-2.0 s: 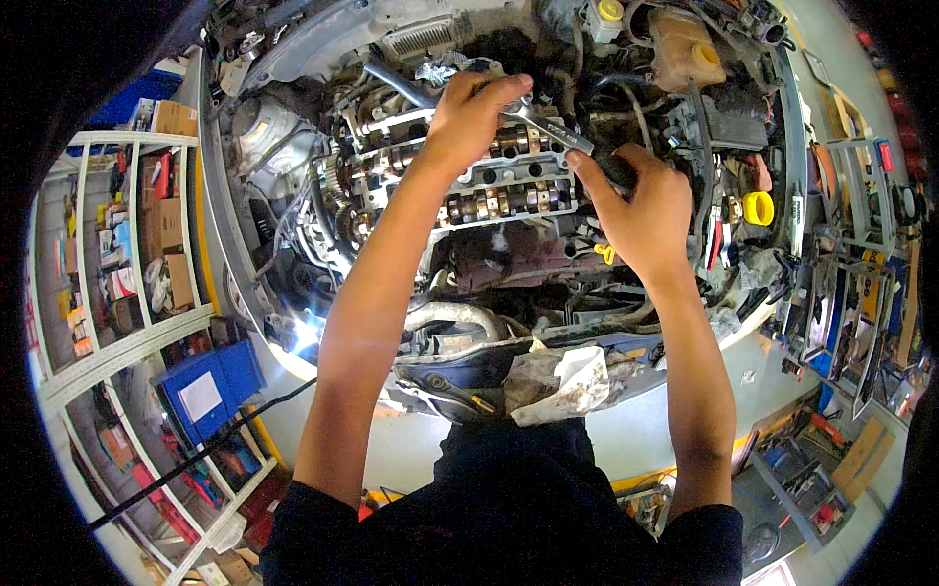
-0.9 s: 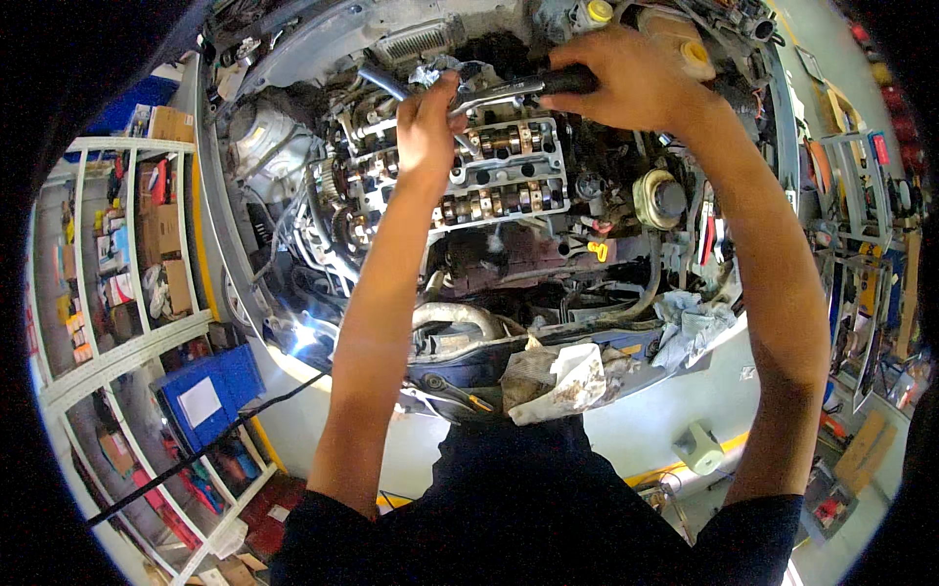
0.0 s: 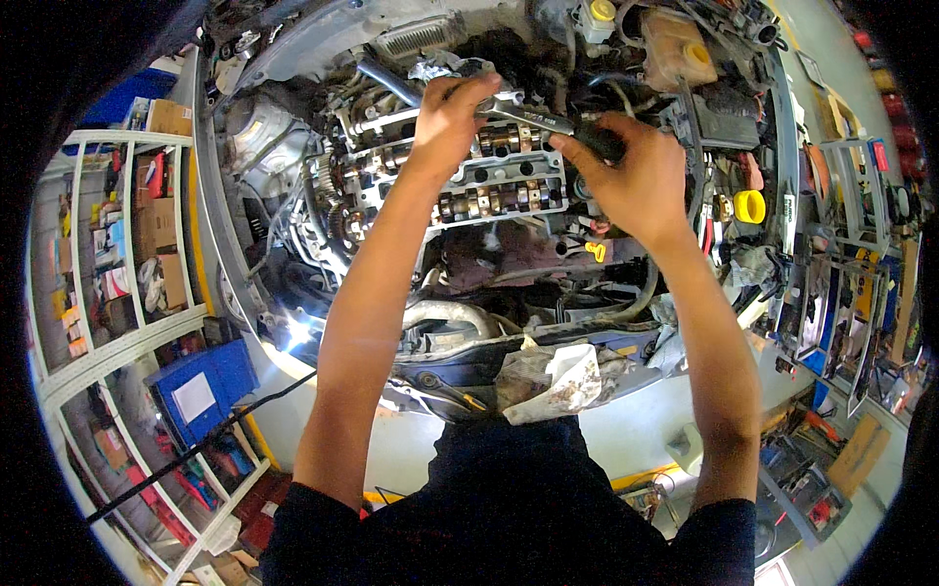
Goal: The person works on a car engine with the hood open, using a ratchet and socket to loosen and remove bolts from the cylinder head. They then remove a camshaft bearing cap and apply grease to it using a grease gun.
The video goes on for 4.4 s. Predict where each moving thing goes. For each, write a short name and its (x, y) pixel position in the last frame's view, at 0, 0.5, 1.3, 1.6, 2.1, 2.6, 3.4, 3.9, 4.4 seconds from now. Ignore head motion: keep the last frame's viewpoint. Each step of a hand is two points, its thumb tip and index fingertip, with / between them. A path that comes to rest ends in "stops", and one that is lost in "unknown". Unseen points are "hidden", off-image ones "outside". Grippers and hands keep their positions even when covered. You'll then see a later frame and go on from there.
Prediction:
chrome ratchet wrench with black grip and socket extension: (550, 125) (616, 128) (627, 107) (621, 113) (617, 131) (624, 100) (546, 121) (612, 64) (613, 89)
left hand: (487, 77)/(485, 86) (570, 80)/(571, 73) (569, 73)/(543, 85) (564, 71)/(553, 83) (566, 73)/(559, 80) (568, 45)/(564, 46) (519, 31)/(523, 52) (549, 37)/(543, 55) (557, 40)/(541, 50)
right hand: (560, 144)/(598, 140) (630, 150)/(652, 152) (635, 124)/(657, 99) (630, 131)/(664, 129) (626, 147)/(655, 156) (634, 118)/(659, 121) (563, 182)/(586, 168) (621, 81)/(645, 57) (625, 105)/(655, 107)

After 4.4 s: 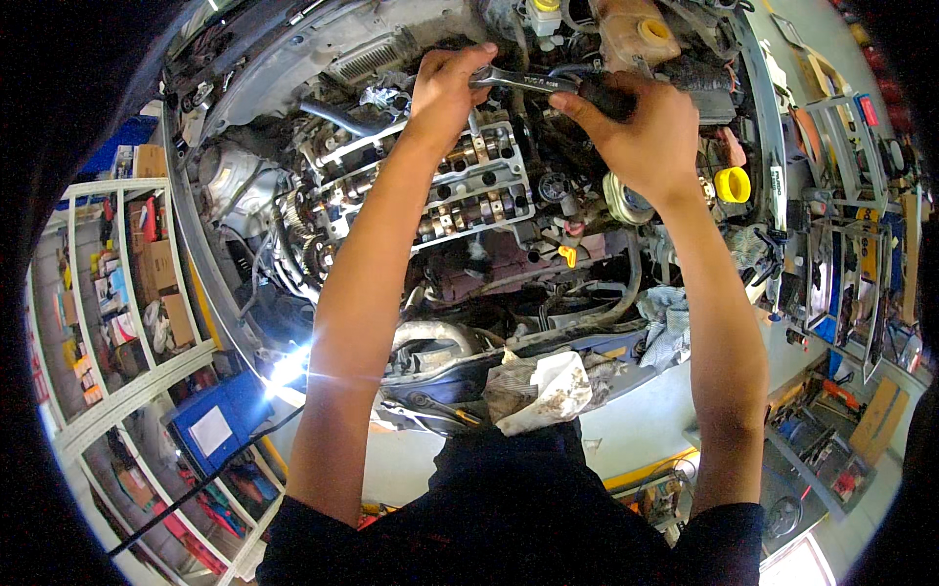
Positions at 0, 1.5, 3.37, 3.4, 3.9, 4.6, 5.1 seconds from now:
chrome ratchet wrench with black grip and socket extension: (550, 85) (574, 116) (484, 109) (483, 110) (475, 104) (459, 95) (461, 109)
left hand: (483, 44)/(475, 56) (505, 63)/(504, 72) (402, 70)/(405, 76) (401, 72)/(404, 77) (393, 66)/(398, 76) (384, 77)/(377, 82) (374, 92)/(379, 94)
right hand: (558, 103)/(599, 97) (581, 137)/(616, 134) (497, 137)/(544, 124) (492, 138)/(539, 127) (514, 117)/(536, 88) (461, 117)/(519, 99) (473, 136)/(526, 104)

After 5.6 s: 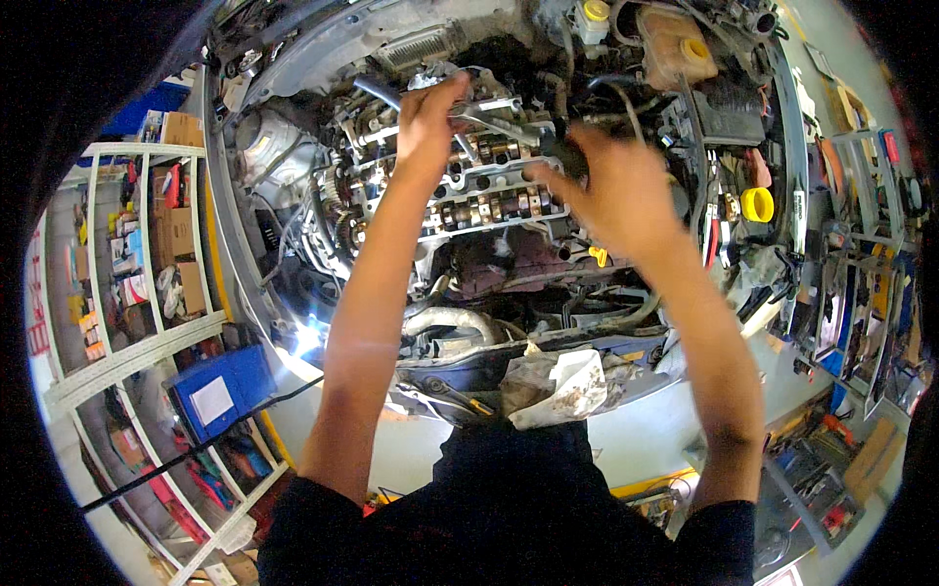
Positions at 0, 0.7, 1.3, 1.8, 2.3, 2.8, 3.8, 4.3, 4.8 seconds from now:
chrome ratchet wrench with black grip and socket extension: (519, 136) (521, 108) (482, 86) (467, 110) (424, 78) (437, 87) (424, 107) (443, 109) (401, 94)
left hand: (451, 75)/(454, 90) (451, 86)/(438, 99) (394, 75)/(407, 89) (407, 67)/(410, 72) (373, 87)/(359, 76) (380, 86)/(372, 77) (375, 127)/(376, 122) (406, 134)/(376, 112) (354, 124)/(328, 105)
right hand: (537, 172)/(580, 149) (527, 127)/(579, 109) (496, 106)/(546, 79) (463, 134)/(514, 133) (428, 91)/(474, 62) (434, 104)/(489, 80) (445, 104)/(456, 58) (443, 126)/(485, 89) (402, 118)/(447, 74)

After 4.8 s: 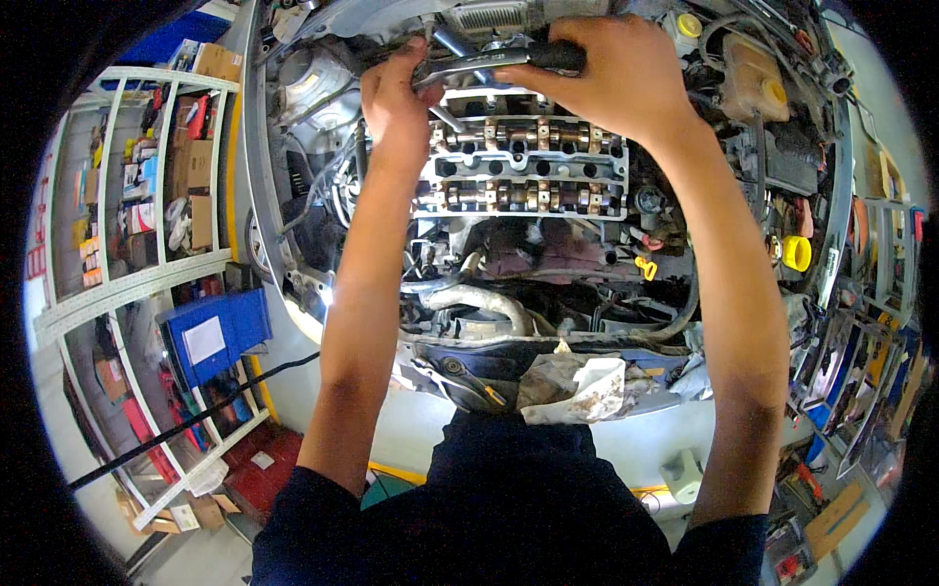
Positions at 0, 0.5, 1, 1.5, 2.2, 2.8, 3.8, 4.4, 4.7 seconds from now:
chrome ratchet wrench with black grip and socket extension: (500, 57) (480, 80) (446, 50) (442, 50) (437, 86) (398, 64) (430, 35) (425, 78) (398, 94)
left hand: (432, 76)/(409, 50) (434, 80)/(414, 40) (392, 76)/(374, 58) (379, 61)/(380, 52) (371, 75)/(381, 77) (343, 56)/(352, 67) (388, 17)/(394, 32) (358, 59)/(371, 68) (344, 59)/(358, 72)
right hand: (507, 83)/(559, 51) (478, 104)/(531, 93) (457, 65)/(512, 48) (428, 67)/(501, 40) (442, 109)/(498, 87) (424, 82)/(474, 67) (440, 53)/(482, 38) (439, 94)/(476, 76) (411, 131)/(448, 101)

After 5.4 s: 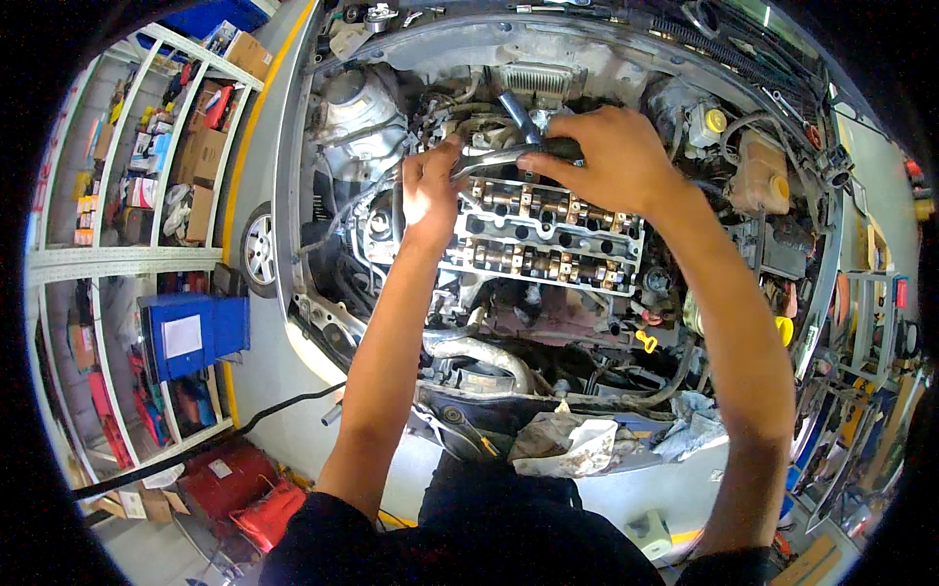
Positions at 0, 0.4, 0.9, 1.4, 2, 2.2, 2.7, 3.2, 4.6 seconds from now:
chrome ratchet wrench with black grip and socket extension: (514, 154) (513, 156) (512, 172) (525, 262) (512, 271) (497, 254) (509, 227) (500, 219) (493, 272)
left hand: (444, 145)/(453, 143) (453, 150)/(457, 142) (429, 149)/(437, 156) (480, 230)/(484, 220) (457, 231)/(461, 223) (445, 216)/(441, 212) (439, 214)/(436, 215) (427, 201)/(431, 198) (432, 248)/(430, 237)
right hand: (528, 171)/(562, 144) (512, 171)/(562, 152) (516, 199)/(563, 167) (533, 286)/(566, 286) (524, 297)/(563, 292) (518, 289)/(552, 268) (518, 257)/(561, 228) (510, 251)/(552, 222) (504, 300)/(546, 277)

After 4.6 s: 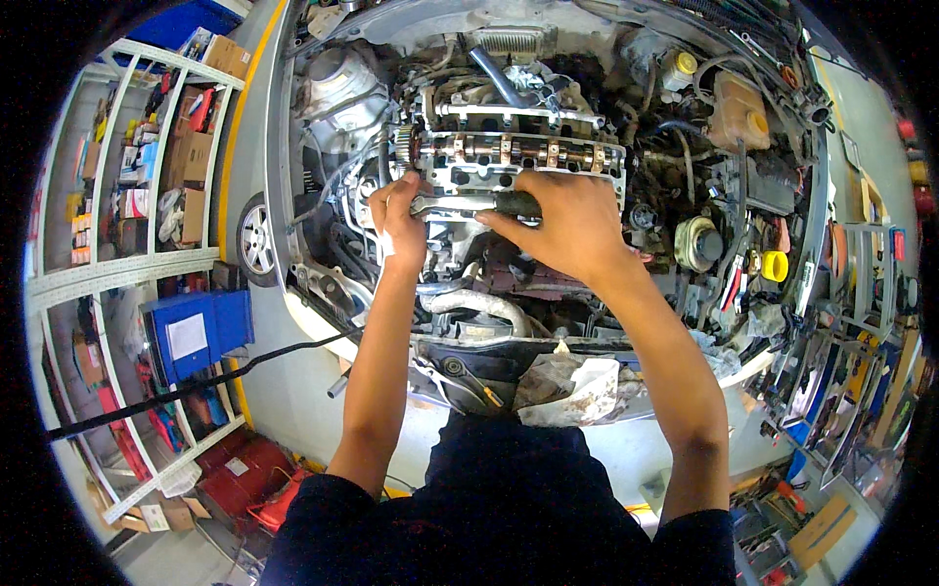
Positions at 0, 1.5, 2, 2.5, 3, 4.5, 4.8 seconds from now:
chrome ratchet wrench with black grip and socket extension: (477, 202) (502, 178) (566, 191) (560, 189) (561, 198) (591, 189) (621, 190)
left hand: (419, 190)/(416, 179) (441, 193)/(427, 175) (501, 176)/(513, 159) (497, 176)/(501, 149) (497, 174)/(485, 164) (518, 192)/(519, 167) (562, 168)/(554, 153)
right hand: (487, 221)/(528, 201) (514, 201)/(554, 163) (570, 209)/(609, 193) (564, 205)/(608, 201) (569, 219)/(612, 206) (607, 214)/(648, 189) (631, 211)/(672, 204)

